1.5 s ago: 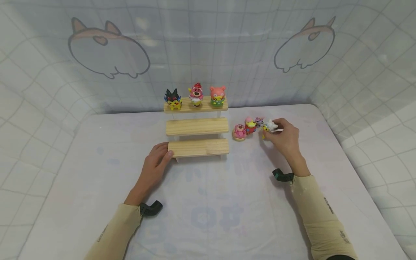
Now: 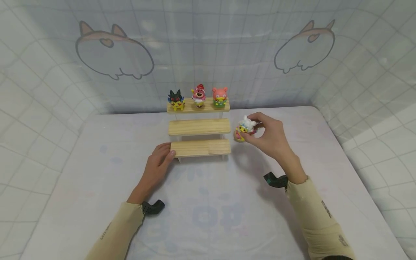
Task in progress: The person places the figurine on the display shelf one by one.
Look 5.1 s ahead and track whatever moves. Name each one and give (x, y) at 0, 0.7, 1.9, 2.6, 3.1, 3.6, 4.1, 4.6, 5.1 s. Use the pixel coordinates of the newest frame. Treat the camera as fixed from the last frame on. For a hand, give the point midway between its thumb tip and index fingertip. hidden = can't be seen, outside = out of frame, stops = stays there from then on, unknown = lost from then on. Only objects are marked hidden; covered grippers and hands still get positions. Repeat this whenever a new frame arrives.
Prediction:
white-hooded yellow Pikachu figurine: (246, 126) (215, 123) (186, 121) (186, 122) (182, 120) stops
right hand: (239, 128) (208, 125) (179, 122) (180, 123) (178, 123) (177, 123) (196, 127) (225, 127) (269, 115)

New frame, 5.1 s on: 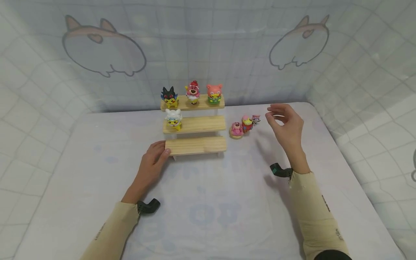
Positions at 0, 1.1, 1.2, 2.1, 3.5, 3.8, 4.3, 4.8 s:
green alien figurine in red outfit: (247, 125) (248, 124) (248, 125) (248, 125) (241, 120) (232, 119) (213, 118) (207, 120)
right hand: (264, 111) (244, 126) (243, 126) (244, 126) (235, 122) (226, 121) (206, 120) (202, 123)

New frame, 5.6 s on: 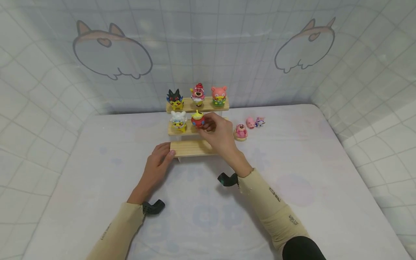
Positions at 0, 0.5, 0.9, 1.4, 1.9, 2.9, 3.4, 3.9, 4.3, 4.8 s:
right hand: (194, 124) (199, 126) (216, 127) (244, 126) (243, 132) (238, 133) (236, 132) (234, 132) stops

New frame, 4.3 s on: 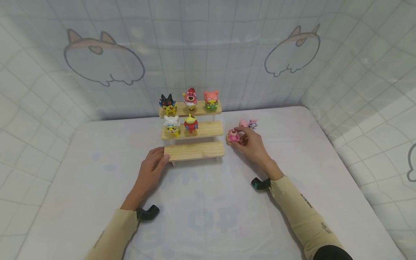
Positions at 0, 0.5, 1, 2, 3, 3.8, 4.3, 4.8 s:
pink bear figurine on round base: (233, 136) (234, 138) (235, 138) (240, 131) (216, 127) (212, 126) stops
right hand: (228, 137) (227, 138) (228, 139) (234, 131) (210, 127) (208, 127) (218, 124) (254, 110)

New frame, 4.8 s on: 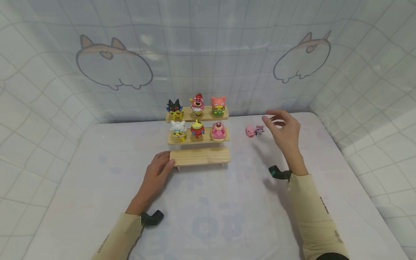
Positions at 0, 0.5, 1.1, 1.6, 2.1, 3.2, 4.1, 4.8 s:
small purple figurine with pink hat: (259, 130) (259, 130) (259, 130) (265, 131) (252, 137) (224, 154) (201, 154) (201, 155)
right hand: (261, 115) (261, 122) (254, 129) (260, 130) (247, 136) (216, 154) (192, 155) (201, 157)

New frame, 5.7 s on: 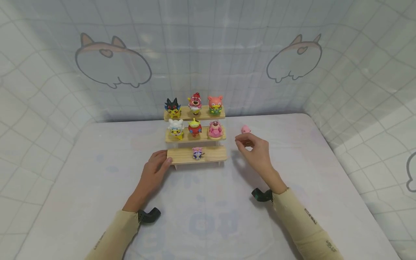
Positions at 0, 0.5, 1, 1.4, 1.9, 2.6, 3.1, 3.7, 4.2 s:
small pink pig figurine: (246, 129) (246, 129) (246, 129) (247, 131) (246, 133) (244, 137) (238, 140) (222, 152) (217, 152)
right hand: (232, 141) (243, 134) (243, 133) (241, 131) (242, 133) (239, 137) (232, 141) (217, 153) (210, 154)

